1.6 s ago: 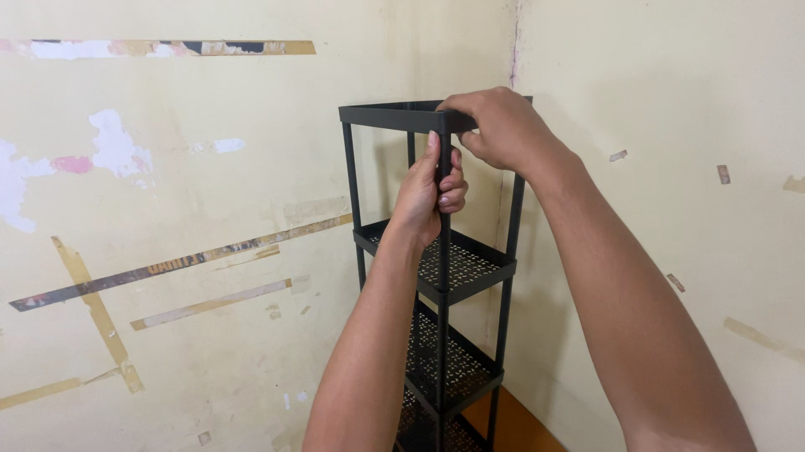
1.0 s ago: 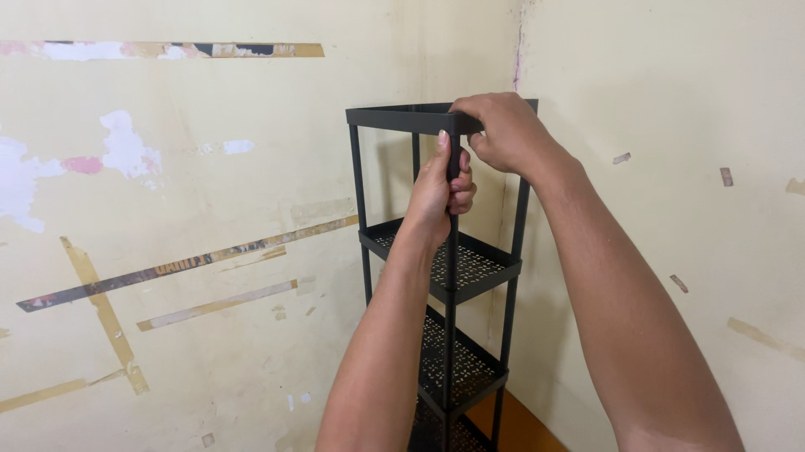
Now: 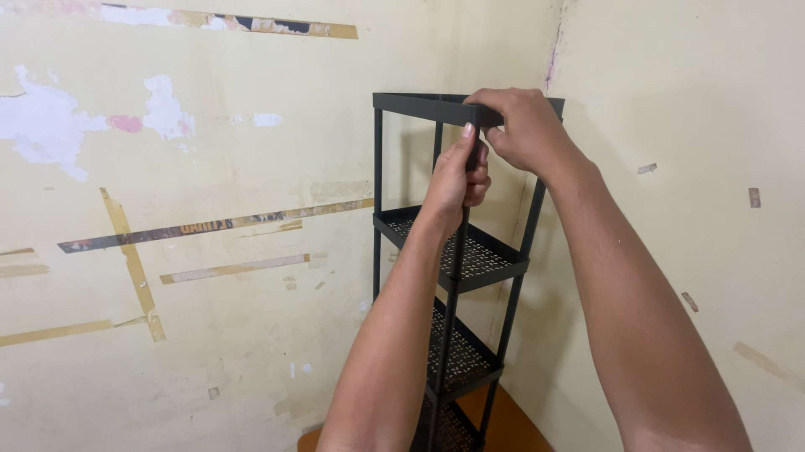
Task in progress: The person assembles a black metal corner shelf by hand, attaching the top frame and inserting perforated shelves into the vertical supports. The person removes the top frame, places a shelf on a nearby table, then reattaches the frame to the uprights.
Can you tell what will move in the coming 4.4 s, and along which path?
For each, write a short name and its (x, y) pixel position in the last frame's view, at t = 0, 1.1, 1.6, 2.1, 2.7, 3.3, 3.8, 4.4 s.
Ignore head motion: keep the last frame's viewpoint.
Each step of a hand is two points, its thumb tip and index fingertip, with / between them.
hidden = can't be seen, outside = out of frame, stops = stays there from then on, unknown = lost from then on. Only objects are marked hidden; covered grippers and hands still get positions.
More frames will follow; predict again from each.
black tiered shelf rack: (452, 271) (442, 266) (441, 269) (436, 266) stops

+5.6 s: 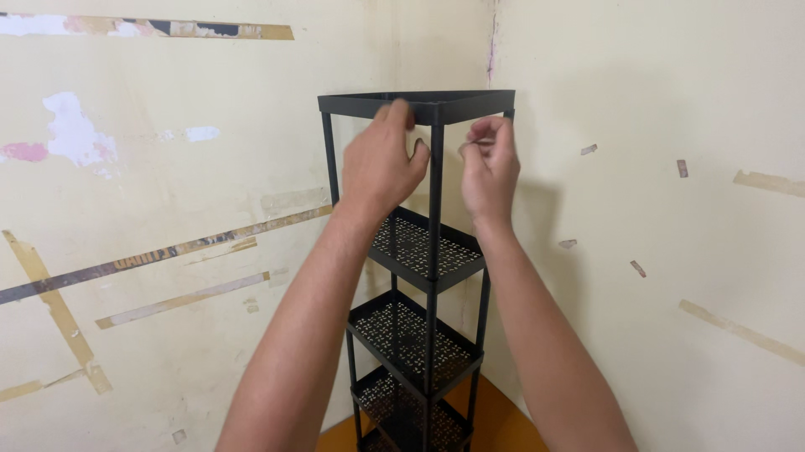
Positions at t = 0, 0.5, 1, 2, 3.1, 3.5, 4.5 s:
left hand: (419, 143)/(406, 125) (423, 127)/(445, 98) (419, 131)/(449, 98) (421, 130)/(454, 102) (419, 123)/(449, 102) (419, 127)/(443, 95) (380, 182)/(382, 162)
right hand: (468, 140)/(473, 125) (460, 125)/(428, 159) (460, 123)/(434, 166) (464, 122)/(438, 166) (461, 115)/(440, 171) (448, 137)/(431, 159) (438, 193)/(429, 207)

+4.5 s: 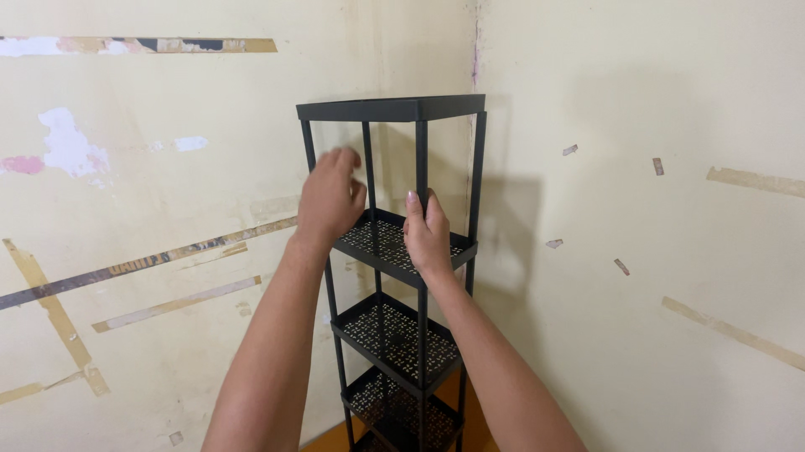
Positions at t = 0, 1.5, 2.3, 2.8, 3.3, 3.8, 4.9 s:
left hand: (355, 182)/(356, 163) (376, 263)/(374, 260) (404, 267)/(399, 267) (415, 284)/(410, 262) (355, 272)/(359, 262) (298, 266)/(318, 238) (342, 279)/(346, 267)
right hand: (411, 191)/(404, 206) (454, 192)/(451, 200) (486, 183)/(474, 203) (491, 181)/(480, 203) (482, 205)/(493, 193) (412, 267)/(411, 246) (424, 250)/(427, 257)

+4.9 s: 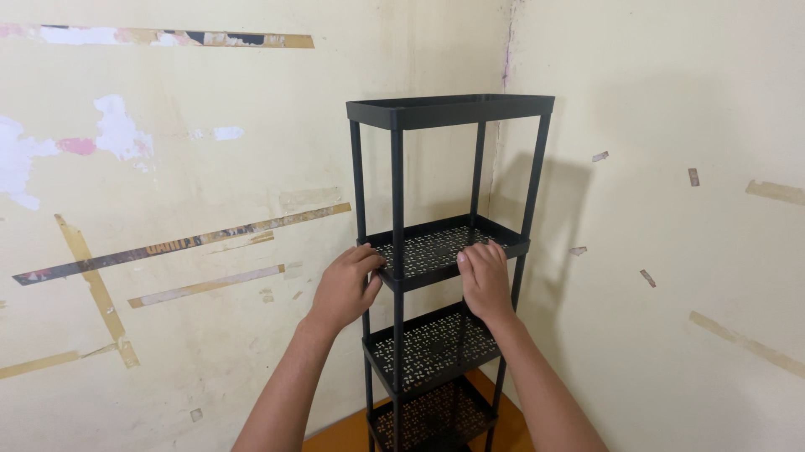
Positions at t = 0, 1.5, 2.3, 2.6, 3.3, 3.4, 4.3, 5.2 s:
black tiered shelf rack: (443, 272) (442, 287) (444, 281) (444, 279) (442, 279) (441, 280) (431, 283) (417, 280)
left hand: (377, 274)/(382, 263) (385, 161)/(401, 113) (417, 124)/(432, 112) (415, 132)/(433, 111) (409, 133)/(445, 105) (411, 130)/(446, 105) (423, 141)/(444, 111) (421, 148)/(438, 120)
right hand: (461, 253)/(463, 260) (468, 166)/(441, 174) (456, 128)/(425, 166) (456, 124)/(426, 167) (461, 127)/(430, 167) stops

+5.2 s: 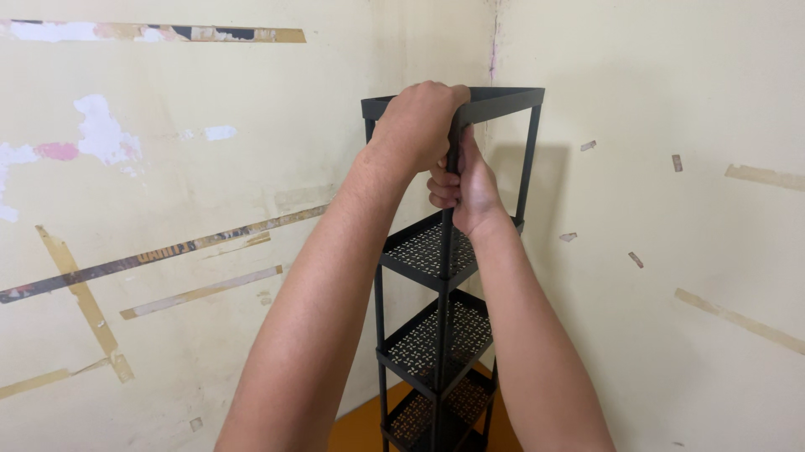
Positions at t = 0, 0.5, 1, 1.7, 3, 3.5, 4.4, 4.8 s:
black tiered shelf rack: (448, 269) (455, 272) (462, 273) (464, 271) stops

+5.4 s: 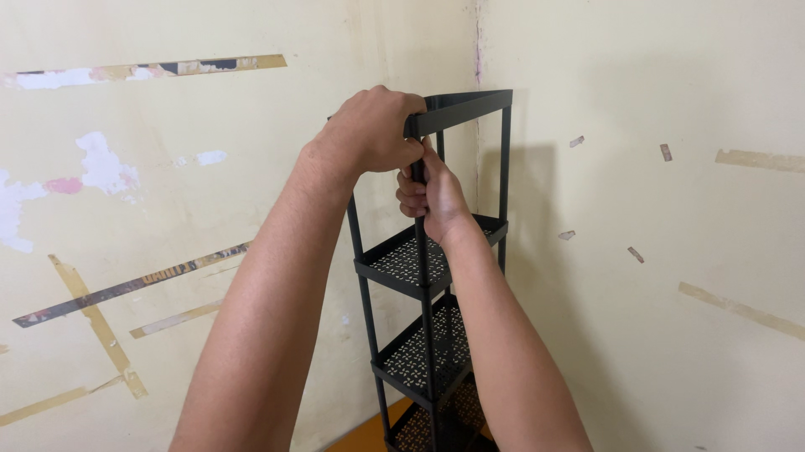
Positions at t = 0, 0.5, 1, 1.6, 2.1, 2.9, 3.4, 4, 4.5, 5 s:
black tiered shelf rack: (433, 275) (432, 275) (432, 275) (432, 275) (425, 278) (422, 276) (422, 278) (418, 281) stops
left hand: (399, 151)/(410, 129) (399, 151)/(406, 133) (400, 148)/(412, 131) (394, 156)/(412, 124) (393, 143)/(423, 111) (394, 139)/(420, 104) (392, 140)/(425, 103) (395, 141)/(423, 106) (395, 144)/(419, 114) (399, 144)/(417, 114)

